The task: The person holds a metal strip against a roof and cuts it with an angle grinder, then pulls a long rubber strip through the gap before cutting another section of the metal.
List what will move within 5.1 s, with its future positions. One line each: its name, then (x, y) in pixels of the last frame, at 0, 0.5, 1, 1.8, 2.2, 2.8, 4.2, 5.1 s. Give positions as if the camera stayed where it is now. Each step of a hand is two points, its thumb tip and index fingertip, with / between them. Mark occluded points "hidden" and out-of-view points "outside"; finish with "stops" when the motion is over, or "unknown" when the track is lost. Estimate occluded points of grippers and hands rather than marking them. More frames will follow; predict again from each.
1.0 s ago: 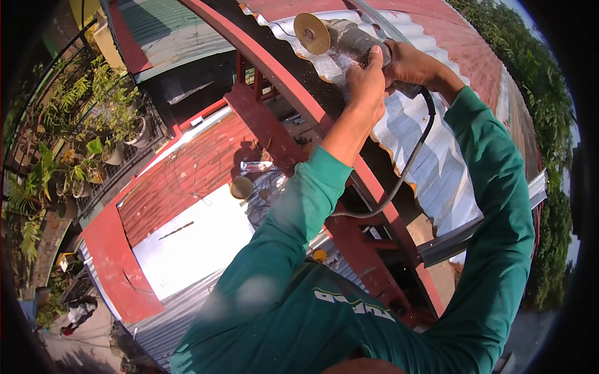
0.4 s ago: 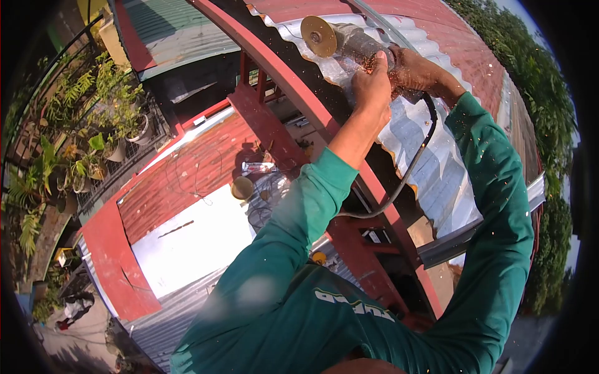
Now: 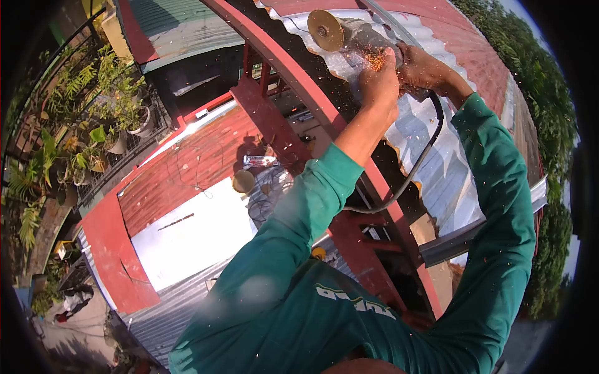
gray corded angle grinder: (369, 43) (368, 50) (388, 55) (392, 64) (392, 66) (403, 65) (397, 69) (397, 70)
left hand: (385, 50)/(389, 54) (385, 54)/(390, 61) (404, 61)/(405, 76) (410, 72)/(412, 78) (408, 75)/(412, 81) (423, 77)/(425, 84) (414, 79)/(417, 86) (412, 80)/(414, 85)
right hand: (390, 81)/(386, 62) (392, 88)/(389, 70) (407, 101)/(403, 79) (411, 111)/(408, 87) (412, 112)/(411, 86) (422, 116)/(417, 93) (418, 116)/(412, 91) (416, 115)/(415, 92)

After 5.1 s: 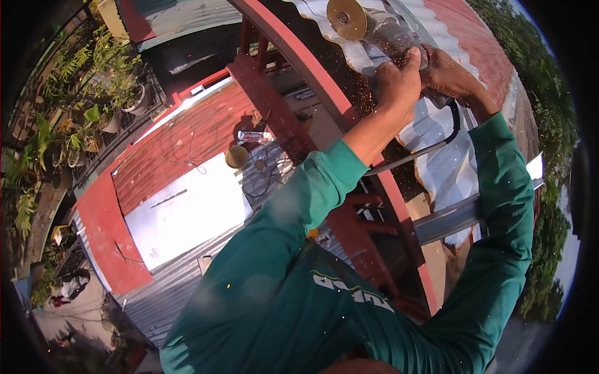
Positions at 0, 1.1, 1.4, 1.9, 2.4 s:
gray corded angle grinder: (393, 39) (412, 58) (458, 61) (498, 194) (499, 249)
left hand: (409, 50)/(411, 56) (428, 74)/(426, 85) (476, 86)/(462, 96) (508, 132)/(483, 118) (406, 198)/(397, 180)
right hand: (412, 84)/(411, 63) (429, 105)/(426, 81) (460, 108)/(464, 84) (509, 164)/(502, 153) (503, 244)/(494, 231)

